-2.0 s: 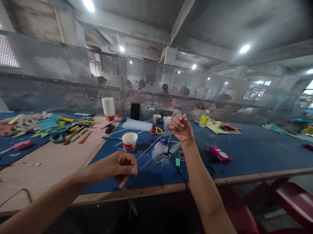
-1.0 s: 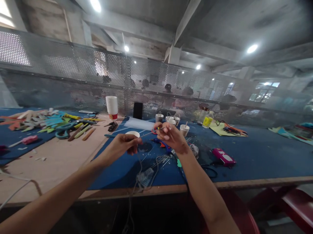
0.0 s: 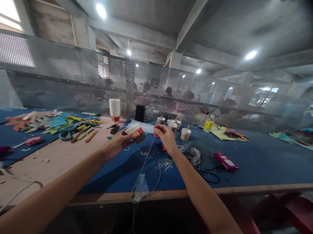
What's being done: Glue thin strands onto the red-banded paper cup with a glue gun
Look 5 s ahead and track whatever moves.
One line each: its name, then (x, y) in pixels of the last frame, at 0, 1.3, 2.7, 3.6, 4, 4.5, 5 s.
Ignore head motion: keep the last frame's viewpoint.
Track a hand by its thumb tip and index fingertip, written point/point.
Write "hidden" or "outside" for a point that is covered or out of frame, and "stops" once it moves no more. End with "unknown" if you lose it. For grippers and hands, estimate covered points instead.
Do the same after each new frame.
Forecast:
thin grey strand: (149, 153) (145, 158) stops
right hand: (154, 130)/(154, 127) (146, 139)/(149, 129) (149, 134)/(149, 135) (148, 134)/(149, 136) (149, 133)/(151, 134) (148, 136)/(147, 136) (147, 137)/(146, 137)

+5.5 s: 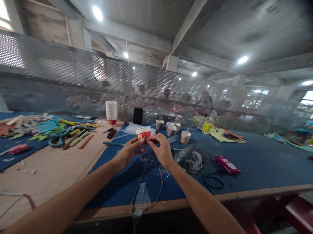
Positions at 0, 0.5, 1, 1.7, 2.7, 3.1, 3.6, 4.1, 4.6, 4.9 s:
red-banded paper cup: (144, 136) (144, 136) (145, 137) (145, 137) (142, 135) (138, 132) (139, 133) (136, 131) (139, 133) (139, 132)
blue glue gun: hidden hidden hidden hidden hidden (169, 154) (168, 150) (166, 133) (162, 132) (158, 138)
left hand: (145, 139)/(147, 138) (145, 140)/(146, 137) (145, 141)/(148, 137) (146, 141)/(147, 138) (144, 139)/(143, 136) (140, 136)/(139, 134) (141, 137)/(140, 135) (137, 137)/(138, 135) (139, 138)/(141, 135) (139, 137)/(142, 134)
right hand: (148, 140)/(147, 141) (150, 138)/(150, 139) (148, 140)/(148, 142) (149, 141)/(148, 141) (150, 140)/(149, 140) (164, 134)/(163, 135) (163, 153)/(174, 157) (166, 134)/(168, 138) (158, 137)/(158, 139) (153, 143)/(152, 142)

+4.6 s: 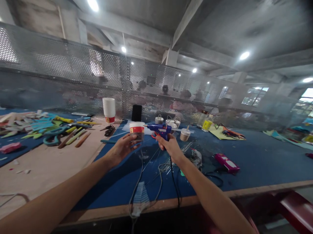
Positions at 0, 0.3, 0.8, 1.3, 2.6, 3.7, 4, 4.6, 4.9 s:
blue glue gun: (161, 130) (157, 137) stops
left hand: (137, 136)/(140, 133) (137, 135)/(140, 133) (135, 135)/(139, 131) (136, 135)/(138, 131) (136, 135)/(137, 132) (133, 134)/(136, 132) (132, 134)/(137, 132) stops
right hand: (157, 135)/(157, 137) (152, 142)/(151, 141) (150, 145)/(154, 147) stops

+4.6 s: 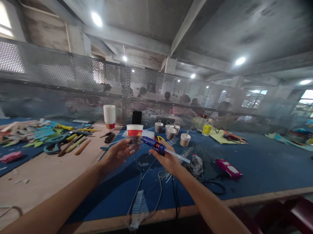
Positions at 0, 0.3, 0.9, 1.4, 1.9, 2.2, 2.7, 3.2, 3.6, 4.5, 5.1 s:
blue glue gun: (155, 144) (155, 144) (155, 145) (155, 145) (155, 145) (155, 145) (156, 144) (156, 144) (155, 144) (165, 139) (168, 145)
left hand: (130, 140)/(136, 138) (130, 140)/(136, 137) (130, 140)/(136, 138) (131, 140)/(137, 139) (131, 140)/(136, 139) (130, 140)/(137, 138) (130, 139)/(137, 137) (130, 140)/(137, 137) (130, 140)/(136, 139) (129, 139)/(129, 138) (130, 139)/(132, 137)
right hand: (151, 150)/(155, 152) (151, 150)/(156, 152) (151, 150)/(156, 153) (150, 151)/(155, 153) (150, 151)/(154, 153) (151, 150)/(155, 152) (152, 149)/(156, 151) (152, 149)/(157, 152) (151, 151)/(154, 152) (160, 141)/(162, 145) (162, 147)/(168, 152)

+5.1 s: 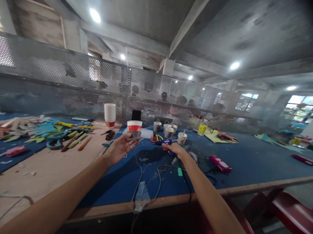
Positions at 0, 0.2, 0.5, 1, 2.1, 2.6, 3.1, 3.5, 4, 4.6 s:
red-banded paper cup: (134, 129) (135, 130) (135, 130) (136, 130) (139, 137) (139, 138) (139, 138) (140, 139) stops
thin grey strand: (141, 168) (142, 168) (141, 168) (141, 168) (144, 166) (146, 164) (146, 165) (148, 166) stops
blue glue gun: (166, 143) (167, 143) (167, 146) (168, 150) (171, 151) stops
left hand: (132, 136)/(134, 134) (132, 136)/(133, 134) (132, 136)/(134, 135) (133, 137)/(133, 136) (138, 141)/(145, 138) (138, 141)/(143, 139) (138, 141)/(144, 139) (138, 142)/(143, 140) stops
right hand: (161, 144)/(166, 149) (161, 144)/(165, 150) (161, 146)/(166, 152) (162, 149)/(169, 152) (149, 140)/(150, 141) (144, 144)/(145, 144) (144, 146)/(145, 146) (146, 140)/(147, 144) stops

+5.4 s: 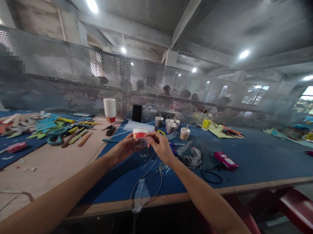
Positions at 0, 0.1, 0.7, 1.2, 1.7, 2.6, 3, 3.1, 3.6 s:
right hand: (147, 137)/(144, 137) (146, 138)/(145, 138) (145, 141)/(146, 142) (144, 142)/(145, 143) (143, 143)/(144, 144) (144, 142)/(145, 143) stops

